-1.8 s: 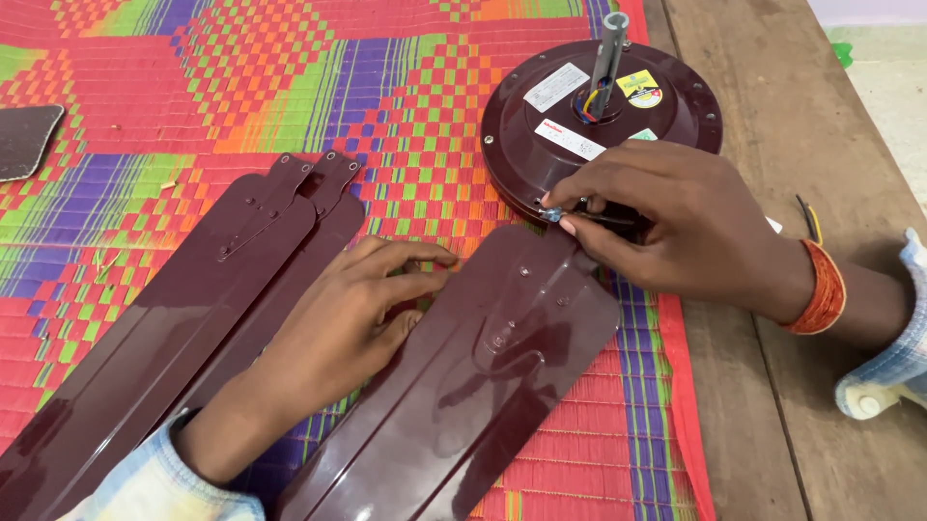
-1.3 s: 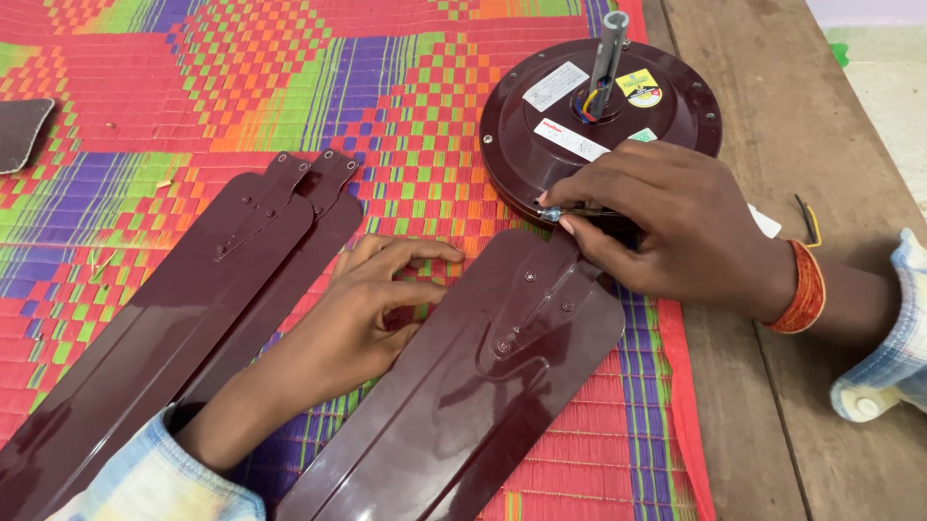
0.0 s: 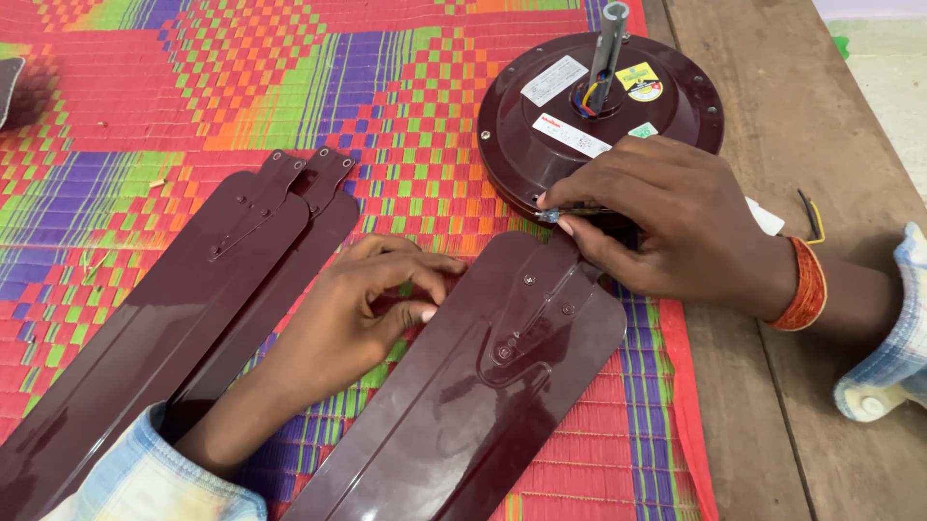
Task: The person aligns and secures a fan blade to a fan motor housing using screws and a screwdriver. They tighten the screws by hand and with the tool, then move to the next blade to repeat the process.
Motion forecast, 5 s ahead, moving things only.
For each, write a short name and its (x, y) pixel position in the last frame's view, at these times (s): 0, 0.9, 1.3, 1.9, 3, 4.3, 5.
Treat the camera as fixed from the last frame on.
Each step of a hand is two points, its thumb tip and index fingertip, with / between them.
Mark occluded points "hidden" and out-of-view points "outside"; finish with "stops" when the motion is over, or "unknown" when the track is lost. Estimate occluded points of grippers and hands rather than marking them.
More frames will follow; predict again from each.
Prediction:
small blue-handled screwdriver: (549, 216) (552, 202) (571, 169) (593, 162) (578, 195) stops
small metal screw: hidden (439, 263) (520, 234) (565, 223) stops
left hand: (429, 315)/(439, 299) (433, 268)/(445, 252) (519, 243)/(521, 217) (570, 235)/(564, 189) (560, 233)/(555, 183) (538, 225)/(517, 241) (527, 218)/(514, 229)
right hand: (566, 225)/(559, 205) (571, 210)/(564, 187) (585, 186)/(591, 147) (601, 173)/(609, 118) (584, 204)/(583, 172) (577, 210)/(575, 184) (585, 206)/(579, 178)

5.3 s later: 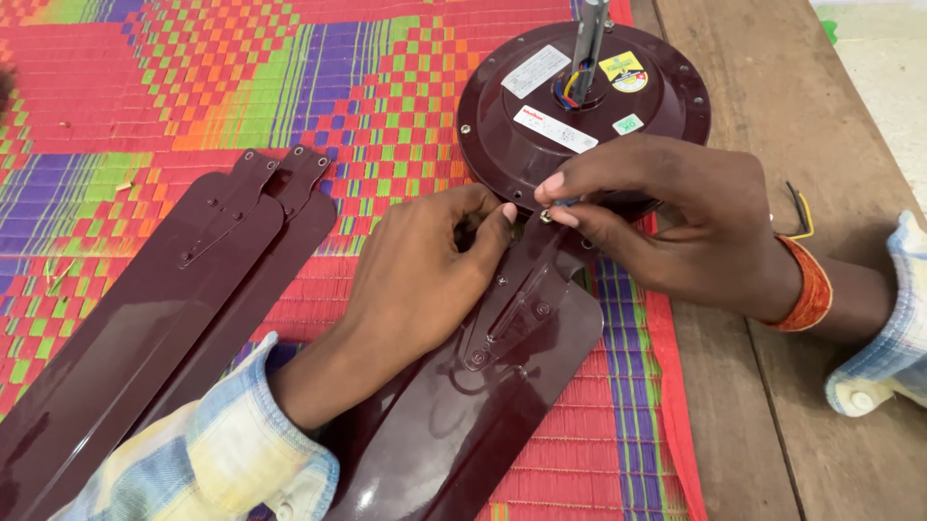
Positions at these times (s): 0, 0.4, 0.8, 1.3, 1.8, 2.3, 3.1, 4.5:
maroon fan blade: (446, 397) (441, 399) (435, 400) (431, 397) (431, 398) (429, 396) (430, 398) (421, 390)
small blue-handled screwdriver: (563, 203) (564, 197) (554, 191) (552, 172) (553, 183) (551, 189) (554, 194) hidden
small metal screw: (546, 216) (537, 202) (525, 197) (527, 200) (480, 286) hidden hidden hidden
left hand: (507, 213)/(495, 229) (491, 197)/(468, 185) (481, 202)/(459, 189) (489, 209)/(470, 199) (492, 208)/(480, 202) (487, 211)/(481, 209) (485, 210)/(482, 208) (448, 188)/(464, 188)
right hand: (571, 208)/(569, 180) (570, 201)/(572, 174) (548, 190)/(551, 167) (555, 181)/(554, 152) (545, 192)/(547, 168) (548, 196)/(551, 171) (551, 202)/(550, 177) (538, 315)/(486, 313)

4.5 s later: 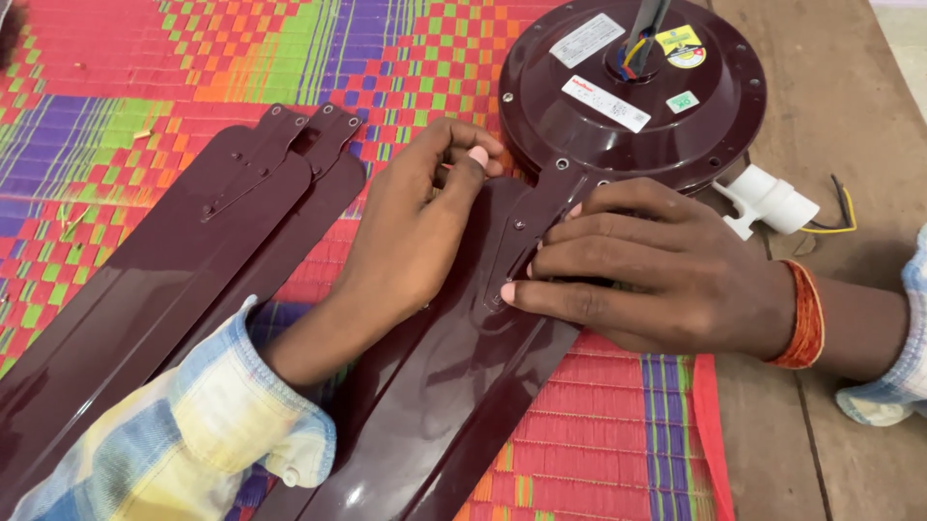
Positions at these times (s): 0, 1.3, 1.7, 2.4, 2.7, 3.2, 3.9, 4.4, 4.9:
maroon fan blade: (443, 365) (413, 385) (413, 380) (442, 378) stops
small blue-handled screwdriver: hidden hidden hidden (596, 155) (620, 121) stops
small metal screw: hidden (449, 312) (444, 316) hidden hidden hidden (565, 163) stops
left hand: (474, 155)/(489, 157) (438, 319)/(428, 296) (440, 330)/(442, 310) (467, 215)/(472, 193) (541, 174)/(544, 146) (563, 176)/(564, 159) (555, 170)/(569, 119) (555, 166)/(573, 119) (555, 168)/(567, 114)
right hand: (564, 293)/(512, 289) (522, 313)/(485, 305) (524, 308)/(490, 297) (581, 180)/(588, 130) (605, 144)/(615, 82) (606, 137)/(619, 69) (607, 135)/(616, 78) (614, 118)/(612, 74) (631, 118)/(604, 48)

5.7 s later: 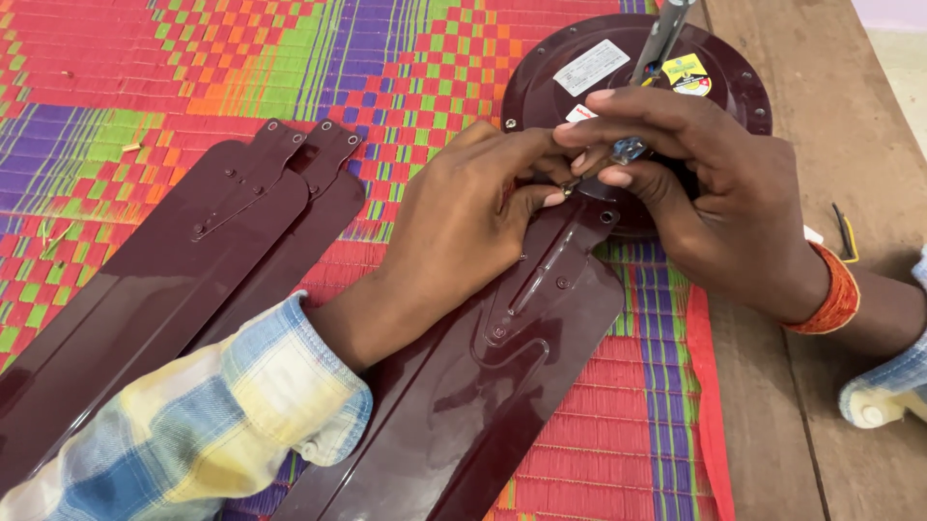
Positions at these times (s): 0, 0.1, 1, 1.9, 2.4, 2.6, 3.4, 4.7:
small blue-handled screwdriver: (613, 158) (613, 159) (607, 169) (616, 164) (612, 165) (611, 166) (598, 161) (593, 159)
left hand: (558, 195)/(560, 160) (557, 194)/(557, 163) (555, 189)/(575, 141) (555, 191)/(567, 153) (557, 190)/(568, 164) (554, 190)/(567, 165) (550, 180)/(580, 140) (594, 162)/(613, 137)
right hand: (612, 155)/(601, 95) (610, 158)/(597, 100) (600, 169)/(594, 150) (611, 156)/(601, 147) (602, 157)/(600, 146) (603, 162)/(605, 151) (575, 173)/(622, 152) (564, 181)/(600, 150)

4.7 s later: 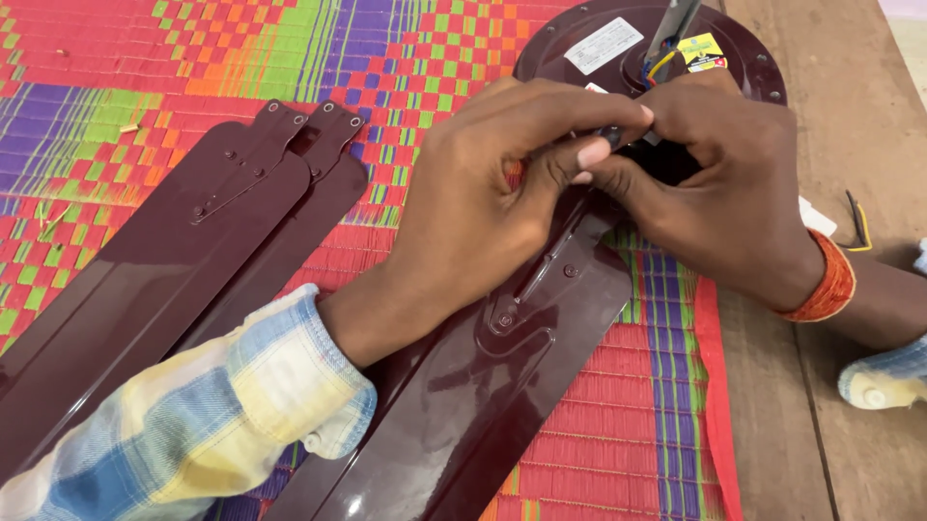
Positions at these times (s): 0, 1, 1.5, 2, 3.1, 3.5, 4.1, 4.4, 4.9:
left hand: (609, 145)/(629, 118) (600, 147)/(604, 120) (597, 136)/(618, 112) (588, 138)/(623, 90) (591, 170)/(593, 86) (581, 188)/(582, 108) (570, 179)/(603, 82) (571, 180)/(600, 84) (565, 174)/(603, 82)
right hand: (575, 165)/(614, 133) (576, 163)/(602, 127) (583, 178)/(594, 142) (582, 170)/(589, 149) (593, 153)/(600, 135) (597, 147)/(597, 136) (597, 152)/(603, 136) (599, 152)/(605, 137) (595, 159)/(599, 139)

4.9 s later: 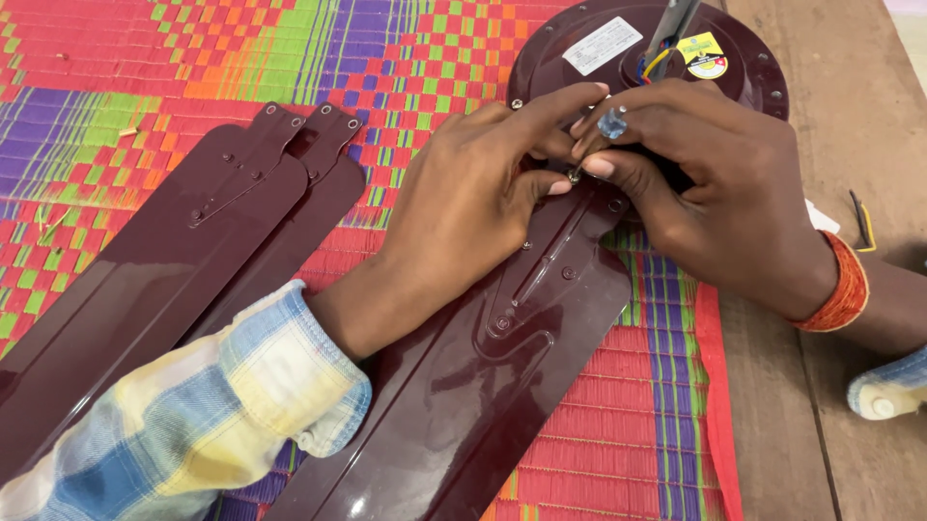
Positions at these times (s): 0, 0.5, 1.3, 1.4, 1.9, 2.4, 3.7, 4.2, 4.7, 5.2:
small blue-handled screwdriver: (604, 133) (599, 132) (589, 130) (587, 132) (586, 135) (585, 133) hidden (583, 132) stops
left hand: (562, 175)/(598, 83) (566, 151)/(587, 90) (590, 134)/(605, 114) (585, 155)/(598, 117) (585, 148)/(608, 115) (583, 141)/(600, 124) (581, 139)/(612, 103) (588, 139)/(609, 112) (592, 148)/(597, 93) (587, 143)/(594, 111)

